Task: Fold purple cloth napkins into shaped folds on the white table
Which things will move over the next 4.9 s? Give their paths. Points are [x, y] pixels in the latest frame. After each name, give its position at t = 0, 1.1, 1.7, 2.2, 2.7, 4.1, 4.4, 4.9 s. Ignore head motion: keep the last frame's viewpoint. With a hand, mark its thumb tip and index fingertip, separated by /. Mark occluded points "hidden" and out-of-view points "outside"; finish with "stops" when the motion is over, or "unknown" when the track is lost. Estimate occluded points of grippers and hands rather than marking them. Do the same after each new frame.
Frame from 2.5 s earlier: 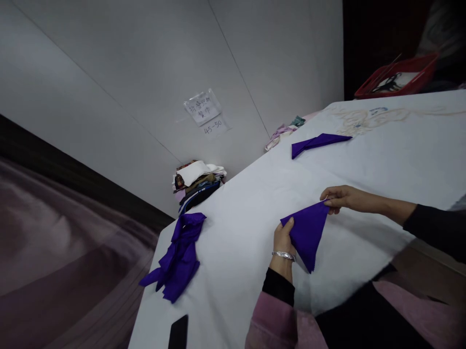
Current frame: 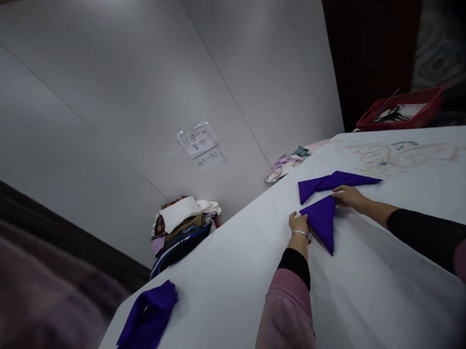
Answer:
purple cloth napkin: [322, 219] [313, 208] [312, 206] [311, 210] stops
left hand: [310, 211]/[298, 209] [310, 214]/[300, 206] [306, 216]/[298, 208] [331, 229]/[306, 213] [331, 226]/[306, 212] [340, 260]/[318, 235] [339, 308]/[322, 277] [339, 311]/[321, 278]
right hand: [329, 194]/[329, 193] [318, 193]/[320, 191] [328, 190]/[325, 189] [345, 184]/[346, 178] [345, 184]/[346, 176] [340, 235]/[330, 224] [326, 224]/[317, 211] [302, 205]/[300, 201]

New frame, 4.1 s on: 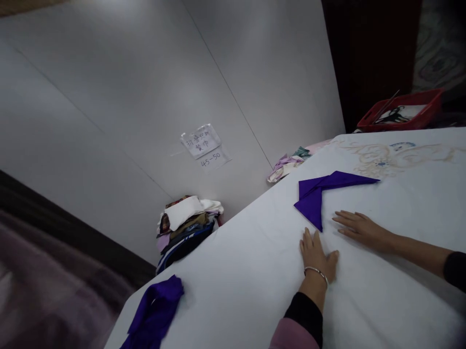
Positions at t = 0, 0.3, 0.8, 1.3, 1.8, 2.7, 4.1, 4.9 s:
left hand: [338, 256]/[317, 232] [337, 299]/[321, 271] [336, 302]/[320, 273] [339, 302]/[321, 275] [332, 304]/[320, 275] [335, 298]/[319, 272] [334, 299]/[318, 274] outside/[335, 319]
right hand: [339, 233]/[330, 222] [325, 222]/[317, 210] [302, 205]/[301, 201] [302, 205]/[301, 204] [299, 205]/[300, 202] [318, 198]/[318, 190] [314, 195]/[314, 190] [316, 337]/[306, 315]

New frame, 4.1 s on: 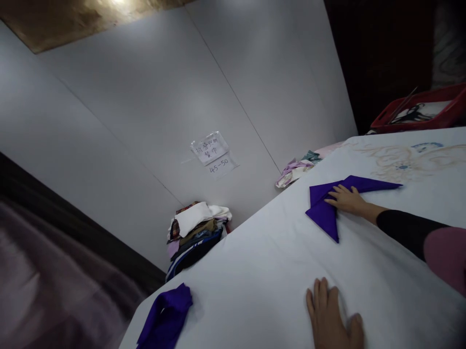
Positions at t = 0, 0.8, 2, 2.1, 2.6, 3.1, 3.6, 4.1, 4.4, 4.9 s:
purple cloth napkin: [162, 334] [162, 334] outside outside outside outside outside outside outside outside
left hand: [358, 320]/[336, 290] outside/[361, 346] outside outside outside outside outside outside outside outside
right hand: [327, 200]/[327, 195] outside/[324, 338] outside outside outside outside outside outside outside outside

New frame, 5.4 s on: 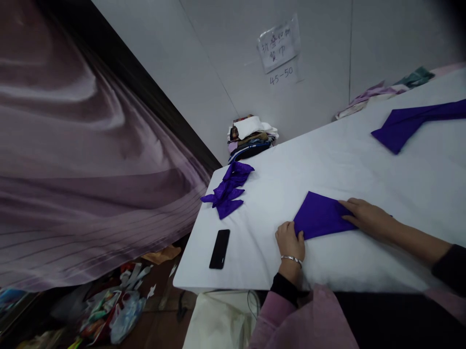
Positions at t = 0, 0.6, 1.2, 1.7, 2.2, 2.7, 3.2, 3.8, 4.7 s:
purple cloth napkin: [324, 215] [325, 215] [342, 238] [340, 243] [333, 227] [334, 222] [391, 175] [348, 212] [354, 212]
left hand: [300, 233]/[295, 222] [298, 233]/[298, 227] [299, 258]/[310, 246] [288, 238]/[286, 234] [305, 216]/[308, 215] [295, 222]/[288, 211] [303, 219]/[297, 220] [366, 249]/[365, 250] [286, 198]/[288, 197]
right hand: [342, 215]/[336, 208] [348, 222]/[345, 223] [380, 272]/[375, 280] [357, 219]/[352, 213] [333, 202]/[325, 199] [353, 197]/[349, 198] unknown

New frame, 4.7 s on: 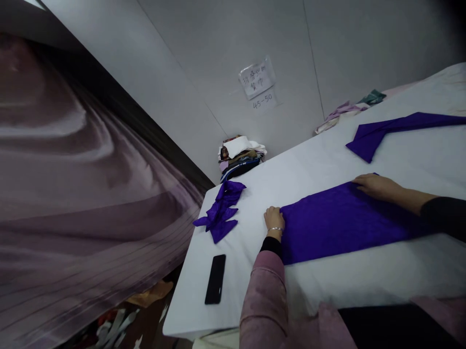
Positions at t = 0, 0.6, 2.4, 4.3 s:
purple cloth napkin: [346, 221] [341, 223] [254, 129] [311, 205]
right hand: [356, 187]/[349, 186] [336, 193]/[327, 189] outside unknown

